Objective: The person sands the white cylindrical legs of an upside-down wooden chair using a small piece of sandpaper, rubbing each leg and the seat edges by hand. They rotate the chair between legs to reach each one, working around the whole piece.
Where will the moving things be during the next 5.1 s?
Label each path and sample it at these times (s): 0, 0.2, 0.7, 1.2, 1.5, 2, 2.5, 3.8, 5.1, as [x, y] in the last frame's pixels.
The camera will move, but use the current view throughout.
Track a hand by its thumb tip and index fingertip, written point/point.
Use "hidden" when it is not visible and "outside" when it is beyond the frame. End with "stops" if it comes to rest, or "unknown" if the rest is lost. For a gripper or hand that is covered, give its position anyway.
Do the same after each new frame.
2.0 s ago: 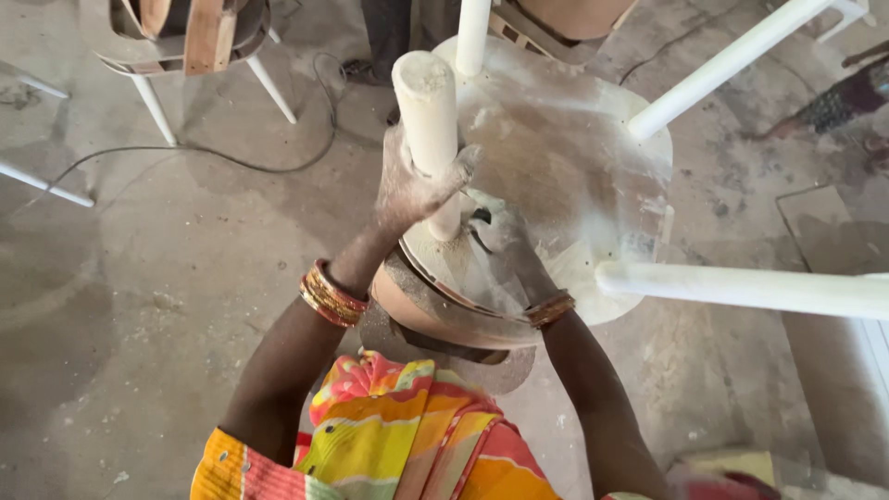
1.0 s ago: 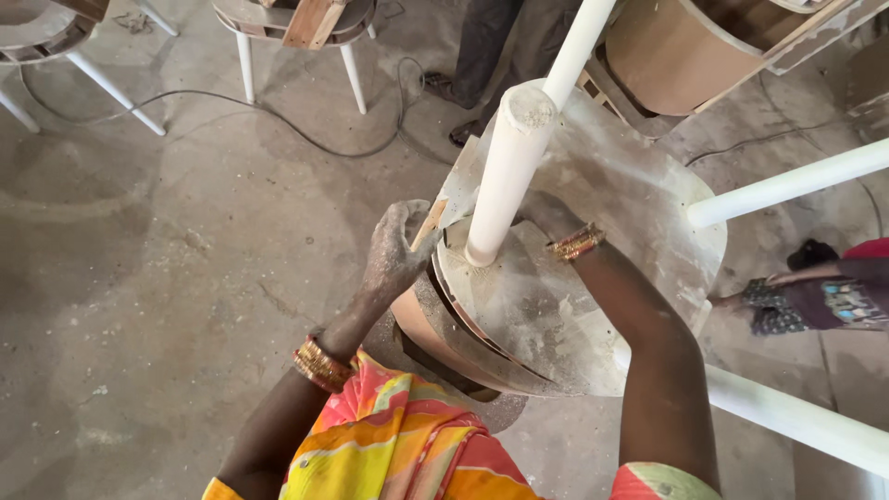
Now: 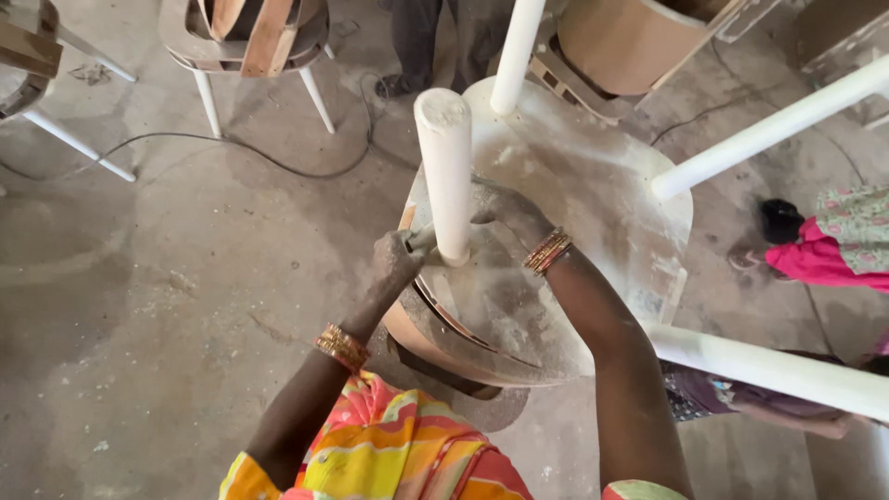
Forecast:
small dusty black sandpaper piece: [424, 242] [476, 209] [517, 249] [514, 275] [483, 291] [468, 291] [452, 282] [453, 293] [483, 310]
left hand: [424, 250]/[422, 237] [422, 233]/[403, 204] [450, 251]/[451, 237] [461, 265]/[457, 237] [463, 292]/[472, 255] [480, 274]/[489, 258] [455, 269]/[475, 258] [431, 285]/[449, 278] [477, 285]/[487, 258]
right hand: [466, 215]/[462, 206] [477, 209]/[473, 199] [520, 257]/[518, 249] [508, 285]/[522, 282] [477, 293]/[486, 290] [476, 296]/[473, 285] [456, 305]/[458, 295] [454, 313]/[460, 300] [502, 301]/[522, 304]

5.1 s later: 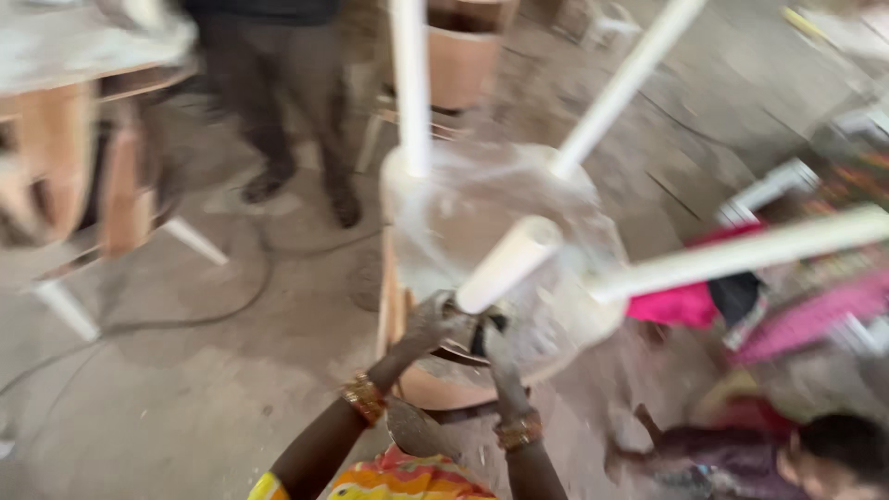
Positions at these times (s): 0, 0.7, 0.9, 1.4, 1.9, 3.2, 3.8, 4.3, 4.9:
small dusty black sandpaper piece: [481, 331] [474, 309] [452, 301] [439, 301] [475, 379] [434, 371] [439, 326] [440, 335] [456, 348]
left hand: [478, 313]/[469, 287] [442, 332]/[424, 320] [412, 332]/[397, 317] [483, 322]/[487, 299] [480, 338]/[504, 313] [467, 325]/[498, 315] [426, 307]/[462, 312] [448, 332]/[452, 339] [467, 348]/[480, 348]
right hand: [492, 314]/[506, 306] [461, 309]/[465, 282] [448, 318]/[444, 301] [439, 316]/[435, 286] [463, 386]/[488, 373] [411, 388]/[435, 374] [421, 362]/[436, 338] [421, 346]/[442, 326] [443, 350]/[449, 351]

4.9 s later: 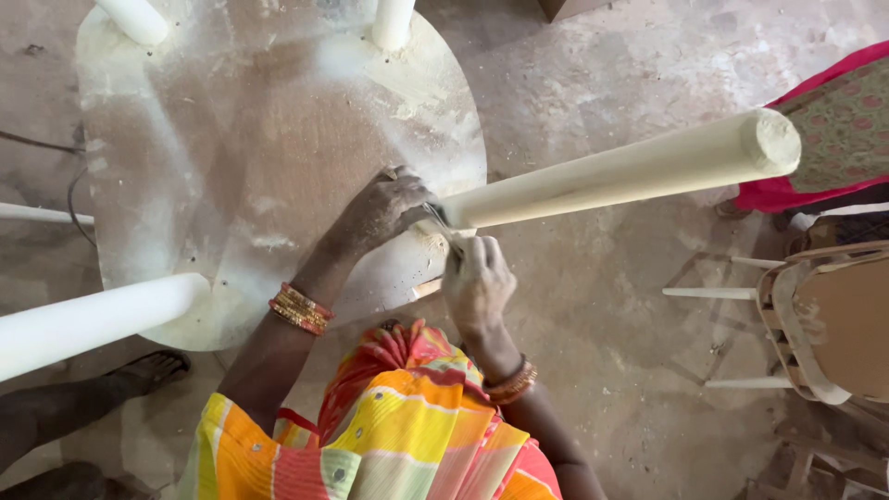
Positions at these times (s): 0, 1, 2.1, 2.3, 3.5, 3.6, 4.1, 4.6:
small dusty black sandpaper piece: [444, 226] [438, 227] [463, 220] [508, 208] [556, 197] [574, 193] [475, 215] [687, 150]
left hand: [437, 212]/[435, 197] [409, 209]/[412, 194] [422, 212]/[419, 201] [465, 206]/[460, 195] [495, 195]/[505, 179] [509, 203]/[522, 182] [437, 213]/[434, 201] [621, 156]/[617, 132]
right hand: [453, 242]/[460, 236] [439, 244]/[453, 238] [470, 226]/[489, 224] [518, 219]/[542, 213] [555, 207]/[581, 191] [576, 201]/[609, 184] [476, 219]/[493, 211] [673, 161]/[725, 157]

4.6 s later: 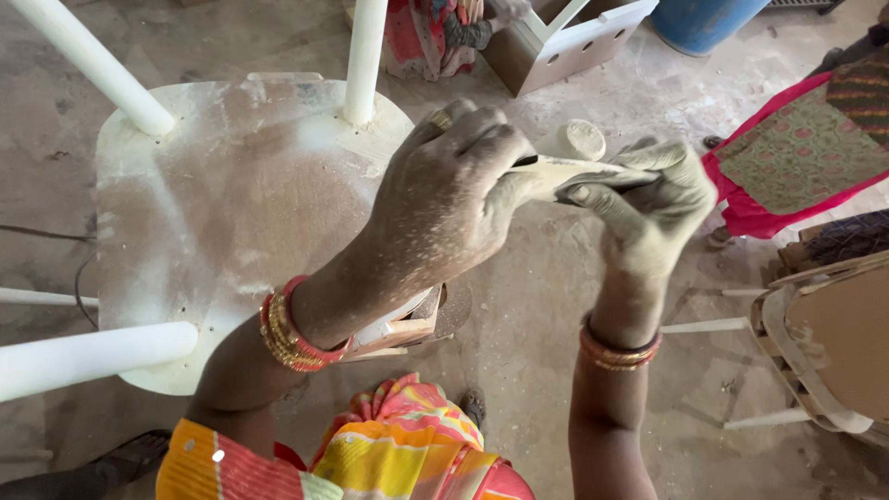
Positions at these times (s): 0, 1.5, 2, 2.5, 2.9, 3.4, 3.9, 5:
small dusty black sandpaper piece: [576, 174] [517, 218] [523, 219] [519, 221] [529, 214] [549, 201] [553, 193] [478, 238]
left hand: [522, 183]/[512, 163] [497, 205]/[475, 192] [505, 209]/[477, 201] [510, 214]/[477, 207] [514, 207]/[485, 199] [527, 204]/[505, 197] [523, 213]/[502, 203] [447, 226]/[432, 229]
right hand: [576, 186]/[614, 177] [535, 215]/[549, 213] [538, 215]/[552, 217] [536, 217]/[549, 215] [550, 206]/[561, 211] [563, 203]/[572, 201] [572, 192]/[584, 187] [509, 223]/[522, 219]

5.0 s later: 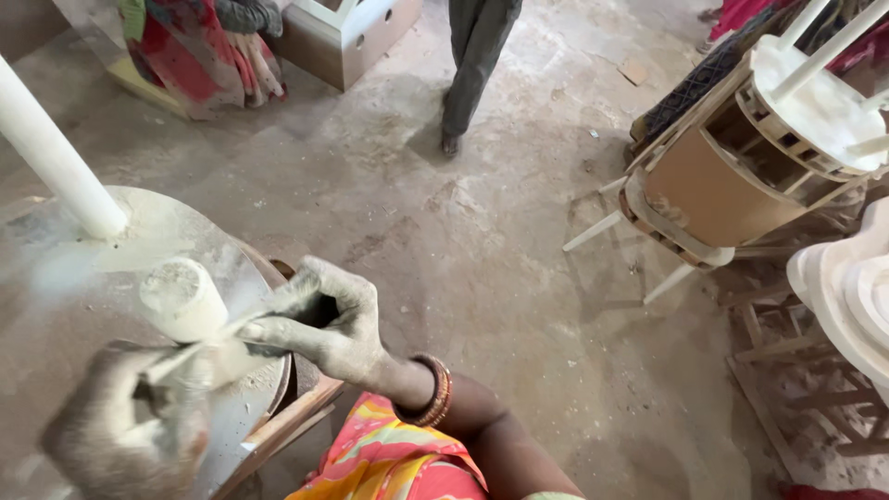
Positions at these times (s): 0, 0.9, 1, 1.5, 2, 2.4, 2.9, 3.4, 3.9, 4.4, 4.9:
small dusty black sandpaper piece: [229, 347] [223, 294] [213, 299] [250, 349] [253, 339] [252, 359] [253, 364] [284, 347] [283, 339] [280, 334] [269, 354]
left hand: [198, 342]/[182, 354] [198, 341]/[147, 372] [178, 342]/[126, 370] [239, 366]/[205, 364] [221, 369]/[200, 374] [234, 374]/[204, 368] [231, 367]/[206, 358] [250, 356]/[224, 354] [252, 353]/[214, 340] [254, 341]/[214, 338] [248, 357]/[215, 353]
right hand: [237, 327]/[255, 312] [249, 286]/[271, 258] [255, 298]/[276, 262] [250, 345]/[253, 324] [257, 340]/[261, 308] [256, 365]/[257, 346] [258, 361]/[268, 351] [296, 342]/[305, 343] [287, 344]/[313, 344] [285, 342]/[301, 337] [272, 355]/[290, 344]

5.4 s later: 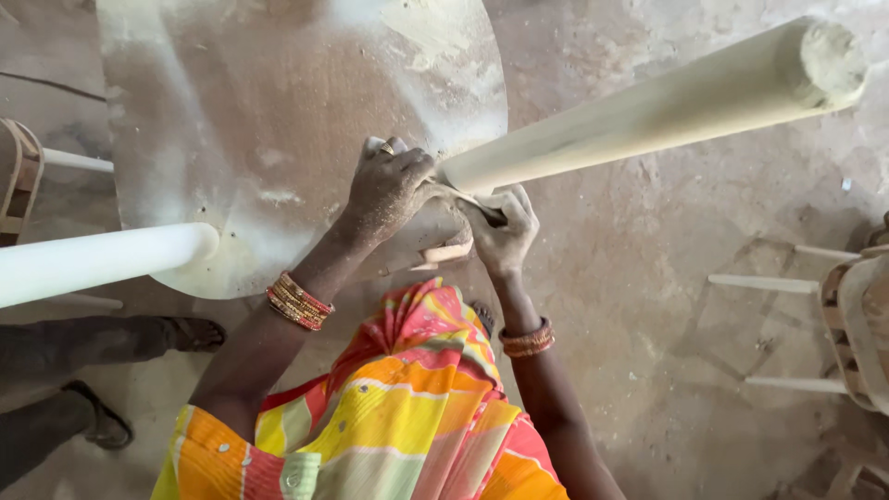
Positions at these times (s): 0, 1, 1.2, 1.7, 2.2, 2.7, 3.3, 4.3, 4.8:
small dusty black sandpaper piece: [465, 199] [451, 196] [455, 201] [477, 206] [459, 211] [463, 214] [467, 209] [463, 195] [517, 194]
left hand: [453, 195]/[433, 167] [440, 177]/[438, 161] [423, 176]/[438, 167] [453, 185]/[447, 177] [443, 199]/[442, 190] [438, 206]/[445, 195] [437, 204]/[439, 196] [430, 175]/[433, 173] [483, 178]/[470, 168]
right hand: [459, 196]/[481, 200] [461, 204]/[474, 197] [450, 209]/[462, 208] [487, 209]/[495, 219] [482, 214]/[482, 223] [486, 214]/[483, 218] [484, 209]/[481, 216] [477, 200]/[484, 195] [522, 191]/[541, 202]

